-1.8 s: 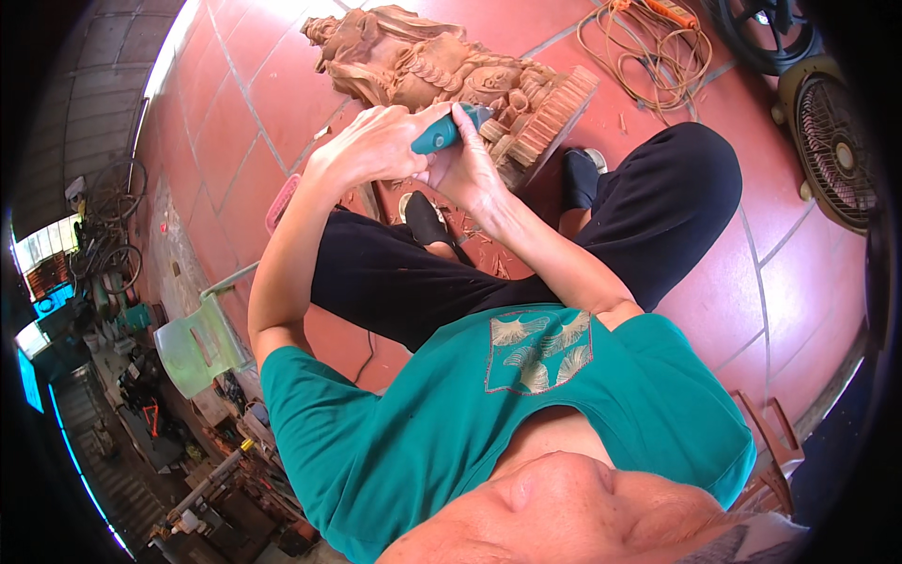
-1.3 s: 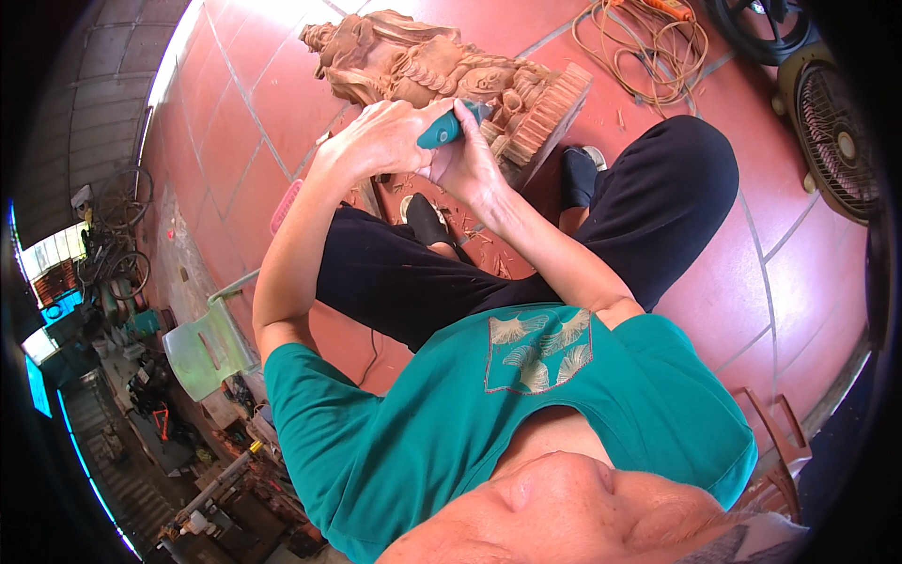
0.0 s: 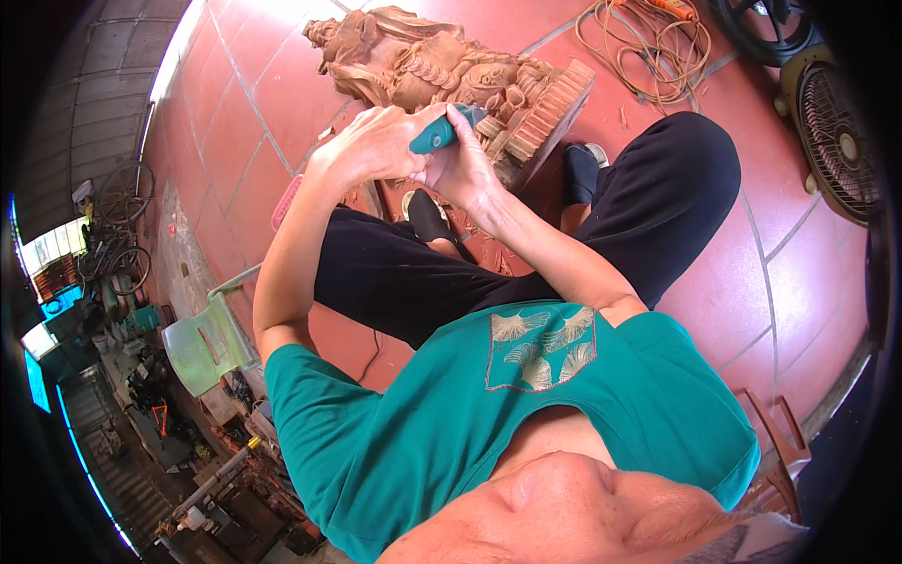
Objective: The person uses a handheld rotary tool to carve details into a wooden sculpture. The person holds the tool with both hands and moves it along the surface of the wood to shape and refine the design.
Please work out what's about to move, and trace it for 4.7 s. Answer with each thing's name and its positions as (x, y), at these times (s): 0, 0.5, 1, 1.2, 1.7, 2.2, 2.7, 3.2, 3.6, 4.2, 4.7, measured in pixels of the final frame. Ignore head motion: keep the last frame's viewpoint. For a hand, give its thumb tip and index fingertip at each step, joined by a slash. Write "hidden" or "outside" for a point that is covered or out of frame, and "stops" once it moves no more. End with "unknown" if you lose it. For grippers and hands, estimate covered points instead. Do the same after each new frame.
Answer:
teal handheld rotary tool: (443, 131) (441, 134) (441, 129) (445, 125) (453, 121) (446, 126) (443, 131) (427, 145) (430, 179) (433, 170) (438, 167)
left hand: (417, 156)/(441, 108) (416, 164)/(440, 114) (414, 154)/(443, 104) (417, 152)/(448, 99) (426, 147)/(453, 98) (420, 157)/(448, 100) (416, 161)/(445, 107) (402, 177)/(427, 115) (416, 219)/(423, 152) (412, 209)/(427, 145) (410, 201)/(433, 140)
right hand: (452, 101)/(421, 113) (451, 105)/(418, 116) (453, 99)/(419, 109) (458, 95)/(425, 105) (465, 92)/(430, 100) (458, 96)/(425, 105) (454, 101)/(418, 111) (434, 115)/(414, 129) (432, 158)/(417, 163) (434, 146)/(415, 160) (443, 142)/(423, 152)

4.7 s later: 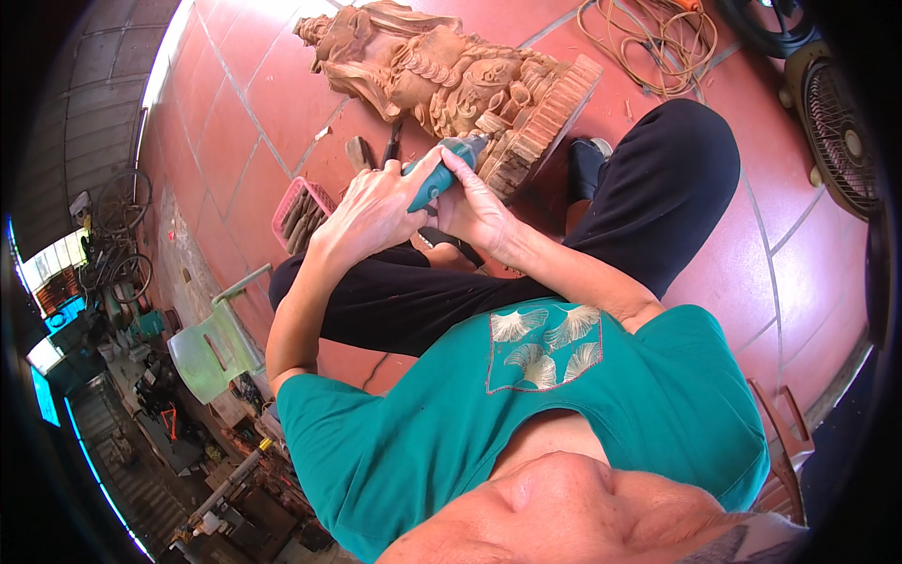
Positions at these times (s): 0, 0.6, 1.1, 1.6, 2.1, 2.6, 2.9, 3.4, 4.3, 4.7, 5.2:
teal handheld rotary tool: (441, 173) (444, 172) (441, 169) (442, 165) (438, 162) (438, 162) (435, 160) (432, 158) (429, 153) (432, 157) (437, 161)
left hand: (413, 210)/(435, 146) (425, 203)/(440, 143) (418, 202)/(438, 140) (417, 197)/(437, 137) (419, 199)/(436, 135) (418, 198)/(434, 133) (419, 197)/(431, 133) (418, 192)/(427, 132) (407, 187)/(421, 126) (415, 191)/(426, 130) (427, 199)/(433, 131)
right hand: (446, 147)/(424, 157) (449, 144)/(427, 155) (446, 140)/(425, 152) (448, 139)/(426, 150) (443, 136)/(422, 146) (444, 136)/(421, 147) (441, 133)/(420, 143) (436, 133)/(414, 145) (432, 126)/(414, 139) (436, 130)/(417, 143) (444, 134)/(423, 144)

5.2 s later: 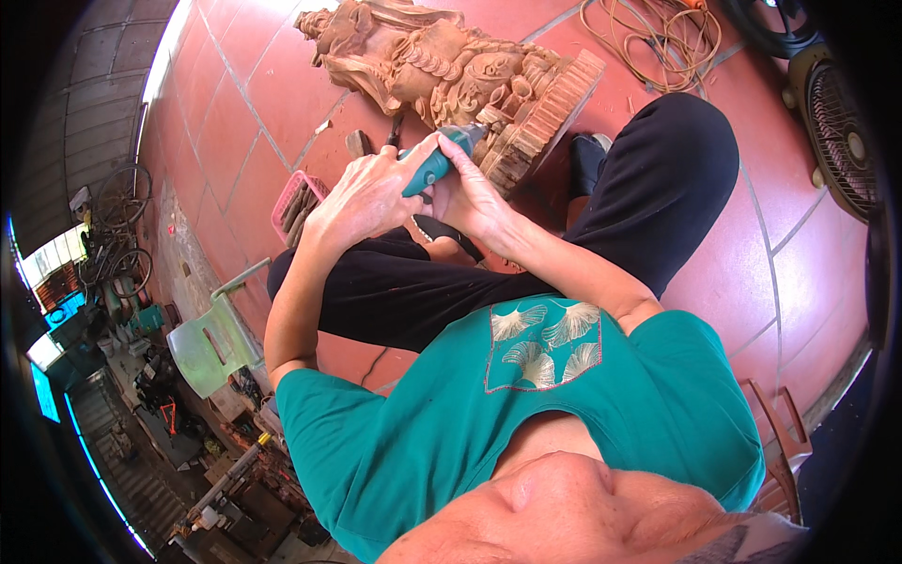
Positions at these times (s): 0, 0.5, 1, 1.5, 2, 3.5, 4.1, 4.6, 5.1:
left hand: (427, 199)/(434, 130) (425, 200)/(436, 135) (425, 200)/(440, 135) (415, 198)/(426, 136) (412, 208)/(424, 142) (417, 201)/(431, 135) (413, 201)/(431, 135) stops

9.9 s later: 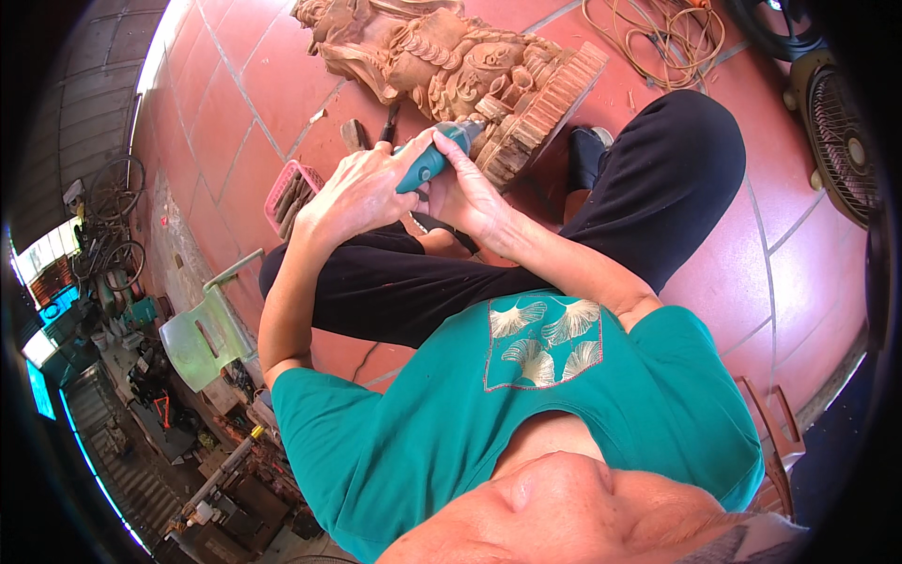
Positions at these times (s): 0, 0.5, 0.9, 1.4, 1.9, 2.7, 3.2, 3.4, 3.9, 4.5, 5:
teal handheld rotary tool: (431, 158) (432, 160) (432, 159) (443, 150) (465, 124) (481, 116) (479, 119) (477, 120) (471, 124) (465, 130) (460, 135)
left hand: (414, 196)/(428, 130) (409, 195)/(429, 129) (407, 192)/(427, 126) (414, 185)/(438, 117) (434, 161)/(464, 93) (446, 144)/(482, 90) (444, 151)/(481, 93) (441, 152)/(477, 94) (437, 152)/(471, 93) (432, 157)/(461, 102) (427, 167)/(460, 101)
right hand: (439, 134)/(417, 140) (440, 134)/(419, 140) (441, 132)/(414, 142) (450, 122)/(426, 131) (480, 97)/(447, 101) (497, 91)/(464, 90) (496, 92)/(459, 93) (495, 92)/(457, 96) (488, 96)/(453, 102) (482, 100)/(441, 106) (479, 105)/(440, 111)

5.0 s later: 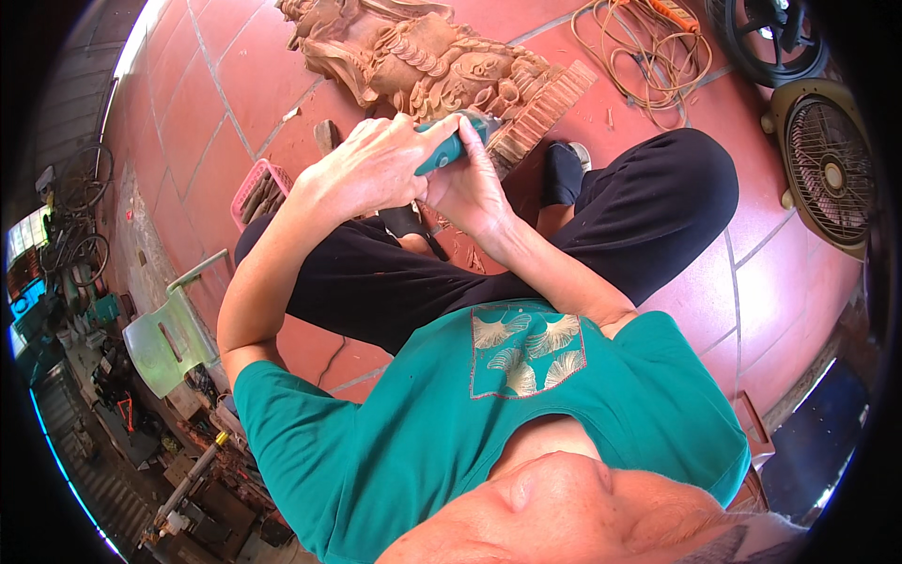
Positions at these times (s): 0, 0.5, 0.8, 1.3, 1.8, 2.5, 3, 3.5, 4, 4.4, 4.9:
teal handheld rotary tool: (447, 145) (444, 149) (443, 152) (440, 158) (440, 156) (440, 155) (440, 155) (441, 156) (437, 161) (434, 167) (429, 173)
left hand: (411, 175)/(450, 111) (410, 181)/(446, 117) (409, 183)/(445, 122) (407, 189)/(443, 127) (410, 185)/(442, 124) (408, 189)/(441, 129) (403, 190)/(444, 127) (411, 184)/(441, 128) (408, 190)/(438, 129) (397, 202)/(434, 138) (396, 218)/(427, 148)
right hand: (468, 116)/(427, 119) (463, 121)/(423, 124) (460, 123)/(425, 127) (454, 130)/(422, 132) (456, 126)/(423, 130) (456, 126)/(422, 131) (457, 124)/(420, 129) (458, 125)/(421, 130) (454, 131)/(414, 137) (447, 140)/(414, 142) (443, 145)/(405, 150)

